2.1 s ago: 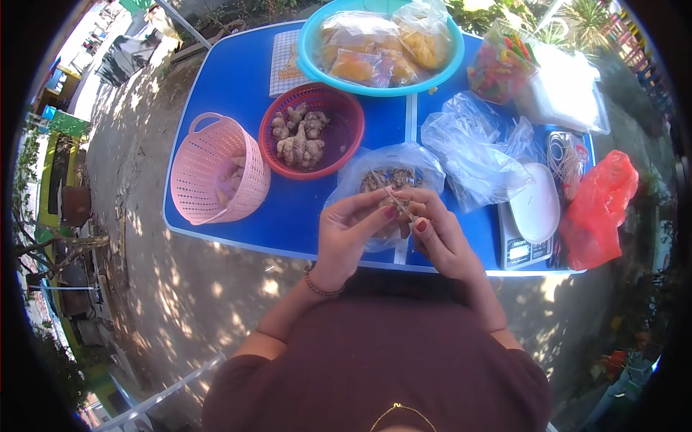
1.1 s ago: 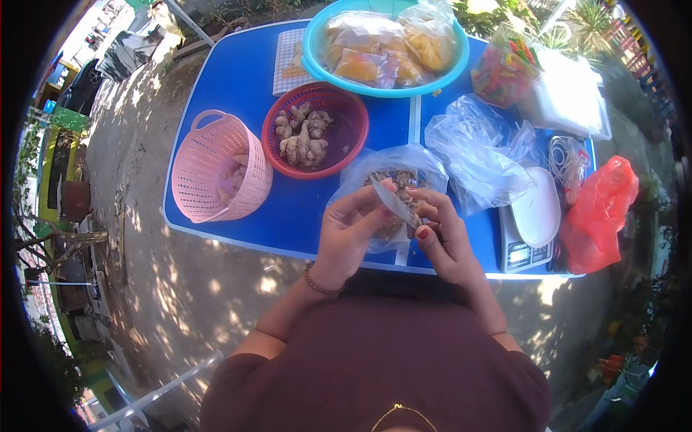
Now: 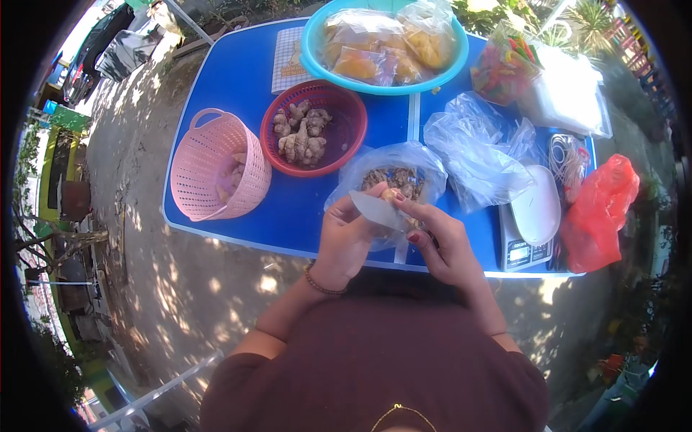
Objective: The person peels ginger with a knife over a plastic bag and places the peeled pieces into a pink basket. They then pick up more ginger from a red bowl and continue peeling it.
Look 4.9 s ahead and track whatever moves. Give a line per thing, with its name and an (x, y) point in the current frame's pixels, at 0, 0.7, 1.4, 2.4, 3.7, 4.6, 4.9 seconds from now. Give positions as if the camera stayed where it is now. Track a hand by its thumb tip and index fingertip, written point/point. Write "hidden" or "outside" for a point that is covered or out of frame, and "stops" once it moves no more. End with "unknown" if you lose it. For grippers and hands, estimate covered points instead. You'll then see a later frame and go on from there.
kitchen knife: (397, 221) (399, 221) (406, 214) (394, 218) (401, 212) (394, 214) (389, 208)
right hand: (408, 238)/(400, 199) (410, 234)/(407, 196) (416, 227)/(414, 187) (405, 231)/(403, 190) (408, 228)/(399, 195) (404, 228)/(396, 193) (401, 223)/(395, 197)

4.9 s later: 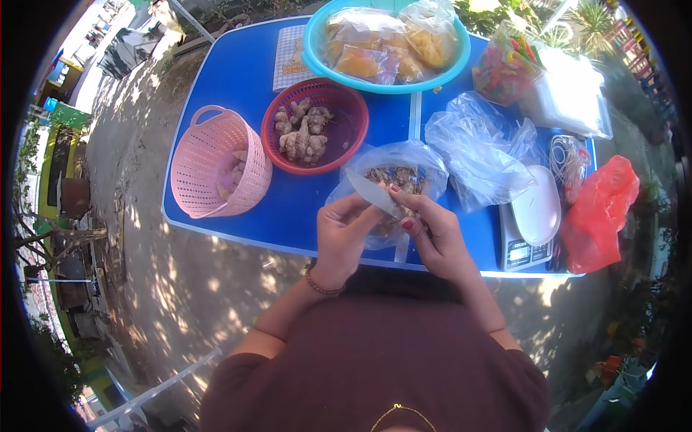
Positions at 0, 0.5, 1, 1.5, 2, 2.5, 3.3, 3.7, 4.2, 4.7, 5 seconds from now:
kitchen knife: (390, 206) (408, 201) (394, 213) (394, 211) (395, 207) (405, 202) (391, 209) (394, 201) (390, 208) stops
right hand: (403, 222)/(397, 195) (423, 209)/(402, 191) (407, 225)/(405, 187) (404, 224)/(400, 187) (408, 221)/(399, 188) (418, 213)/(397, 196) (403, 223)/(397, 186) stops

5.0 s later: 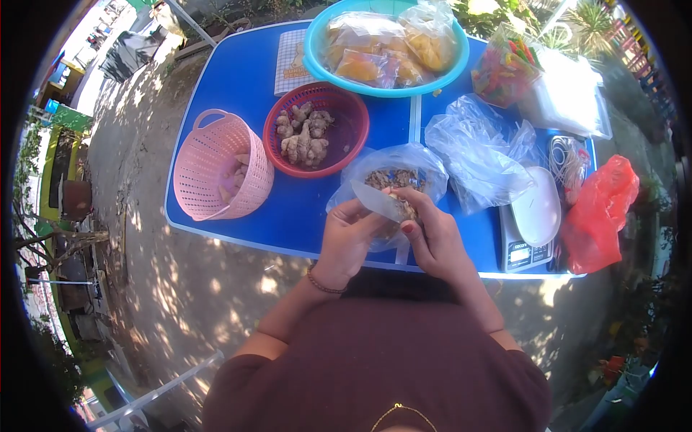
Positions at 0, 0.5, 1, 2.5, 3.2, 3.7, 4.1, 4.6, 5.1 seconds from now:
kitchen knife: (391, 211) (393, 210) (389, 203) (390, 203) (406, 201) (391, 216) (404, 205) (386, 209) (390, 215)
right hand: (402, 222)/(401, 190) (403, 220)/(400, 188) (398, 214)/(394, 186) (402, 218)/(405, 190) (416, 210)/(406, 194) (405, 226)/(401, 191) (411, 218)/(399, 195) (397, 222)/(399, 190) (403, 224)/(402, 192)

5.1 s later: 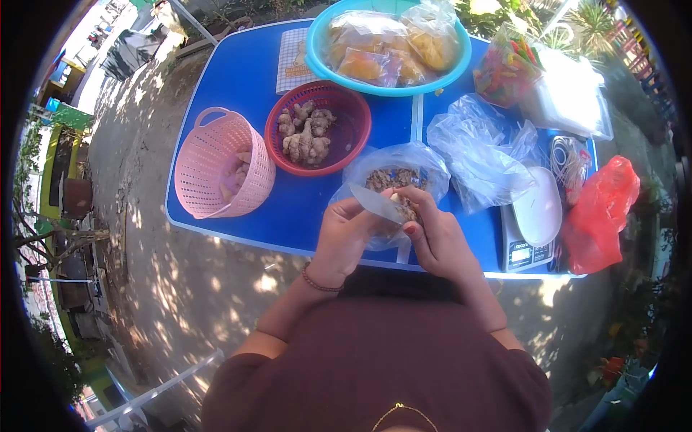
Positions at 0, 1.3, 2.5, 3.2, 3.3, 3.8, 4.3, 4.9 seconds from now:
kitchen knife: (393, 214) (409, 202) (392, 207) (398, 208) (392, 214) (393, 214) (400, 203) (386, 196)
right hand: (405, 223)/(404, 190) (418, 210)/(407, 181) (402, 218)/(401, 186) (408, 219)/(406, 189) (406, 224)/(402, 194) (405, 223)/(403, 191) (408, 216)/(402, 190) (395, 211)/(399, 186)

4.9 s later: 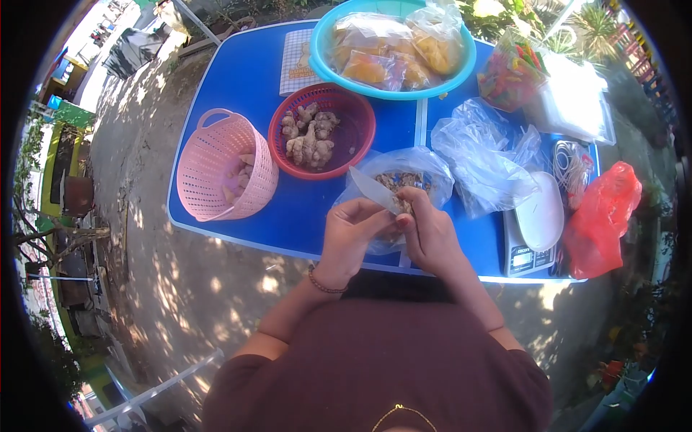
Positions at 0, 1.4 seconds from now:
left hand: (385, 211)/(387, 206) (386, 213)/(387, 187)

